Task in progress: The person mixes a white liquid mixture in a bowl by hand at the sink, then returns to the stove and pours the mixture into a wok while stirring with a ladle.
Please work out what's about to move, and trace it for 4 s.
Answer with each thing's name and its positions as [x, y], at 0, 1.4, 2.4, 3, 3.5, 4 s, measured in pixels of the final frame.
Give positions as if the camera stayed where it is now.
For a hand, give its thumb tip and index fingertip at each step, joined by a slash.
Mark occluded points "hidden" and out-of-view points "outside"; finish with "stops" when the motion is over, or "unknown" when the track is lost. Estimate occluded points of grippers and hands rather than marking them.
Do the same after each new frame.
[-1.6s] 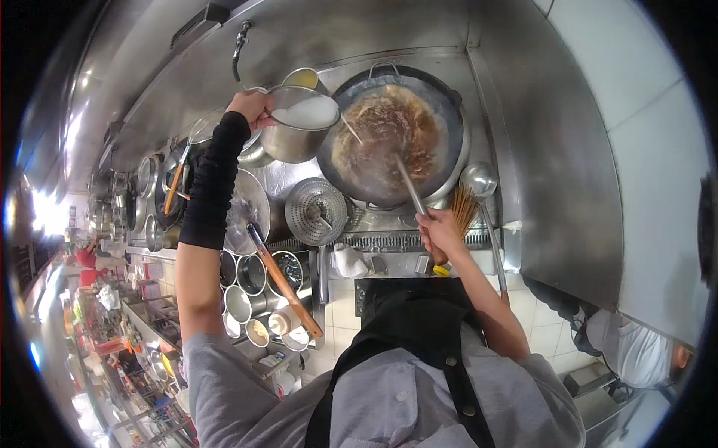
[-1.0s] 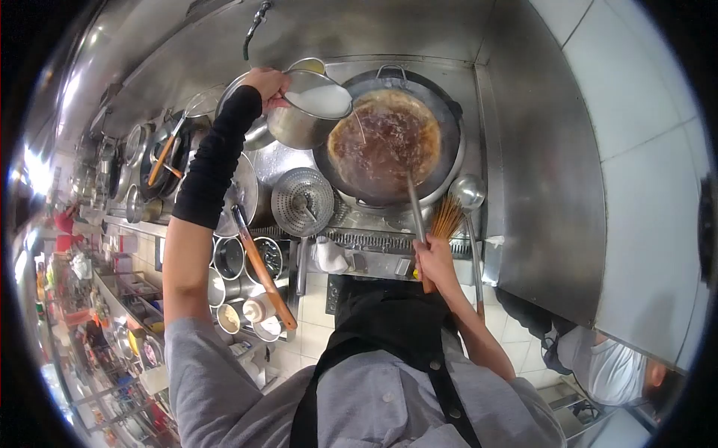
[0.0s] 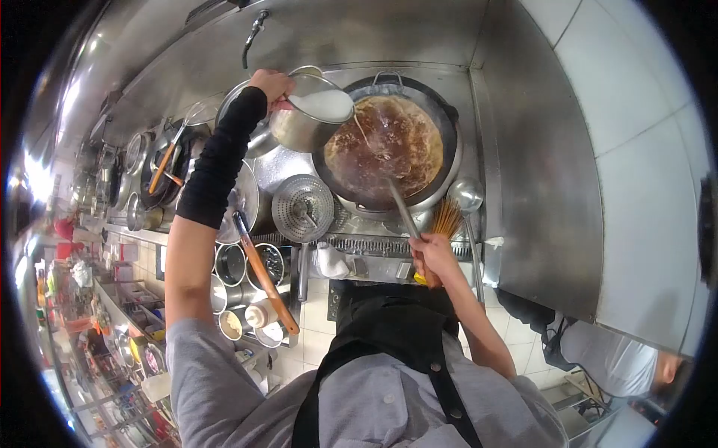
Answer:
steel pot of white slurry: [310, 114] [305, 116] [306, 118] [312, 120] [320, 129] [308, 145]
wok spatula with wooden handle: [404, 213] [400, 208] [407, 200] [417, 203] [414, 209] [412, 210]
left hand: [282, 99]/[281, 96] [284, 101]/[280, 94] [282, 102]/[281, 98] [288, 99]/[283, 96] [284, 136]/[282, 138] [257, 159]/[264, 160]
right hand: [410, 239]/[414, 249] [411, 230]/[413, 241] [412, 222]/[414, 234] [415, 234]/[417, 242] [413, 237]/[414, 246] [409, 235]/[409, 241]

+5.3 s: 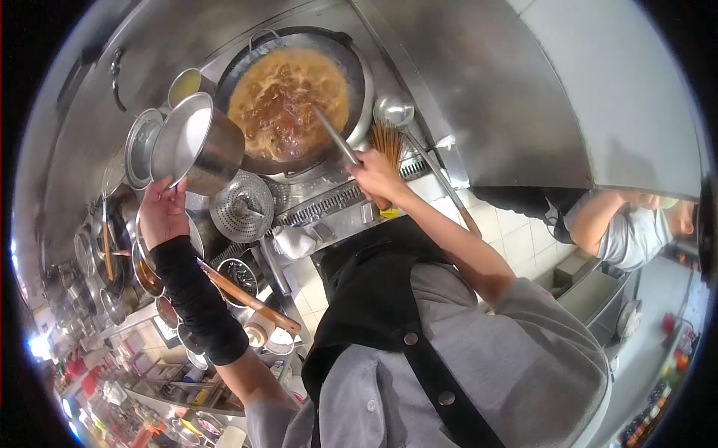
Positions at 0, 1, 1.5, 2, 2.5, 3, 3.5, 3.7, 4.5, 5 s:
steel pot of white slurry: [199, 146] [200, 190] [221, 206] [225, 210] [217, 220] [201, 229] [196, 242] [200, 249] [207, 244] [209, 243]
long steel ladle: [433, 166] [419, 151] [435, 170] [420, 124] [417, 129] stops
left hand: [160, 183]/[162, 180] [176, 230]/[174, 234] [196, 247]/[192, 255] [202, 251]/[198, 259] [199, 262]/[193, 267] [187, 275]/[181, 280] [181, 290]/[176, 287] [186, 295]/[180, 290] [194, 288]/[185, 286] [194, 285]/[185, 286]
right hand: [348, 168]/[353, 174] [408, 161]/[404, 159] [456, 217]/[462, 219] [435, 188]/[440, 159] [423, 172]/[433, 157] [425, 240]/[428, 238] [381, 209]/[384, 209] [382, 204]/[384, 204] [385, 208]/[386, 208] [391, 212]/[392, 211]

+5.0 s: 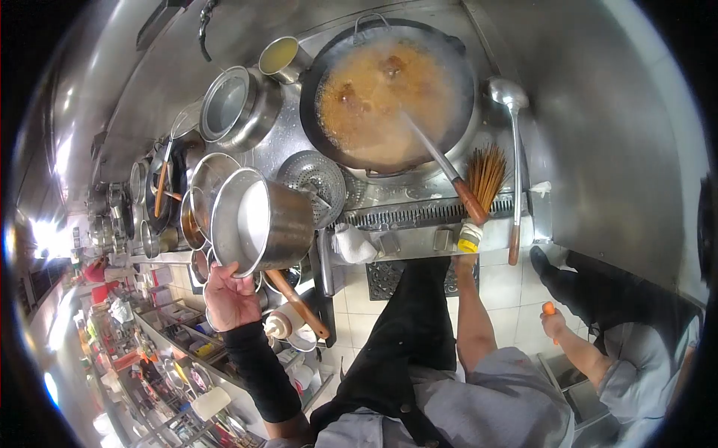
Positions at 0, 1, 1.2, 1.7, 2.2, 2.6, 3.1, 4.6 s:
steel pot of white slurry: [259, 223] [241, 210] [237, 210] [240, 210] [255, 217] [255, 222] [260, 222] [256, 216]
wok spatula with wooden handle: [436, 156] [422, 141] [437, 148] [425, 155] [440, 158] [425, 152] [433, 152] [437, 143]
left hand: [228, 262]/[218, 259] [212, 259]/[203, 257] [210, 261]/[202, 263] [218, 255]/[210, 259] [236, 261]/[229, 261] [239, 268]/[231, 273] [241, 267]/[233, 271] [241, 257]/[233, 262]
right hand: [462, 243]/[463, 242] [445, 151]/[433, 154] [450, 173]/[450, 158] [432, 185]/[430, 186] [437, 182]/[435, 178] [440, 174]/[436, 181] [445, 177]/[440, 178] [441, 169]/[438, 174]

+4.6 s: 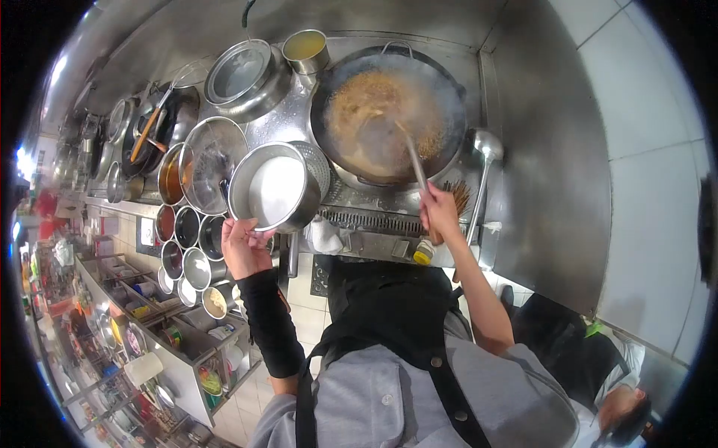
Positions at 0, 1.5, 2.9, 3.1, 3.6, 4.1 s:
wok spatula with wooden handle: [417, 168] [430, 178] [447, 148] [458, 178] [411, 177] [414, 172]
right hand: [423, 192]/[418, 195] [432, 200]/[430, 202] [458, 197]/[465, 173] [461, 214]/[468, 193] [418, 197]/[414, 199] [420, 192]/[415, 196]

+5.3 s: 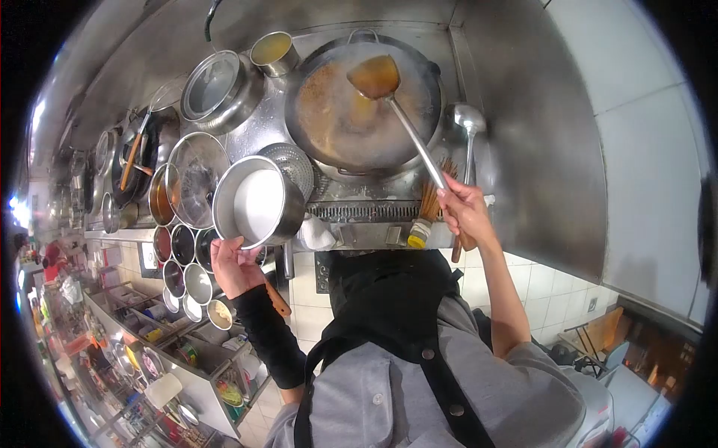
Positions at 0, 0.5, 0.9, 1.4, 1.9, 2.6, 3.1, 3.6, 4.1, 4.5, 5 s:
steel pot of white slurry: [258, 203] [258, 206] [258, 197] [268, 133] [290, 98] [297, 79] [299, 71] [301, 68] [289, 69] [285, 68] [280, 76]
wok spatula with wooden handle: [417, 143] [428, 121] [422, 123] [437, 166] [405, 151] [403, 170] [400, 170] stops
left hand: [234, 239]/[227, 243] [235, 242]/[225, 248] [234, 231]/[224, 234] [232, 136]/[230, 139] [261, 79]/[258, 82] [269, 56]/[269, 59] [273, 44]/[270, 47] [278, 40]/[274, 43] [257, 54]/[257, 49] [259, 49]/[256, 46] [257, 55]/[253, 55]
right hand: [442, 194]/[439, 172] [450, 178]/[449, 151] [441, 178]/[442, 151] [441, 198]/[445, 182] [407, 181]/[406, 175] [410, 200]/[405, 194] [405, 198]/[401, 198] [406, 199]/[403, 197] [404, 194]/[397, 190] [406, 201]/[402, 195] [406, 194]/[400, 194]

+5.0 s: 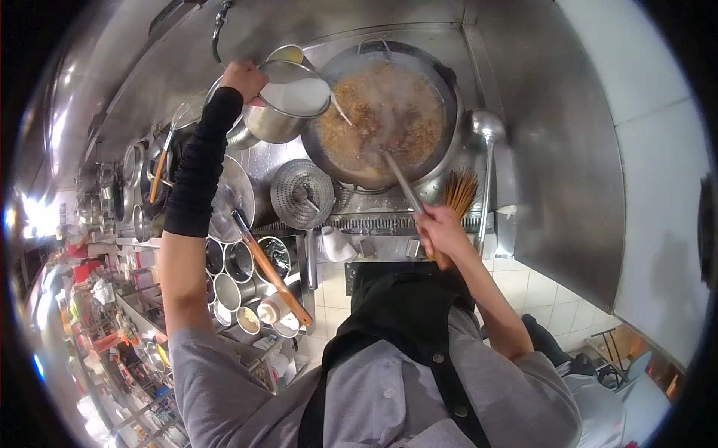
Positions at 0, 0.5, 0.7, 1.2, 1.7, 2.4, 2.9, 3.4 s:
steel pot of white slurry: [286, 102] [297, 118] [296, 122] [294, 203] [320, 232] [384, 241] stops
wok spatula with wooden handle: [407, 189] [402, 187] [416, 180] [419, 182] [425, 187] [405, 195] [405, 200] [408, 207]
left hand: [259, 83]/[256, 83] [265, 108]/[265, 111] [265, 141]/[264, 141] [274, 235]/[277, 237] [307, 262]/[300, 260] [364, 258]/[355, 257] [373, 259]/[371, 250] [376, 258]/[372, 248]
right hand: [417, 215]/[413, 214] [418, 213]/[413, 216] [419, 215]/[420, 204] [424, 216]/[428, 199] [428, 212]/[429, 195] [418, 215]/[417, 219] [418, 218]/[415, 222] [417, 224]/[417, 230]

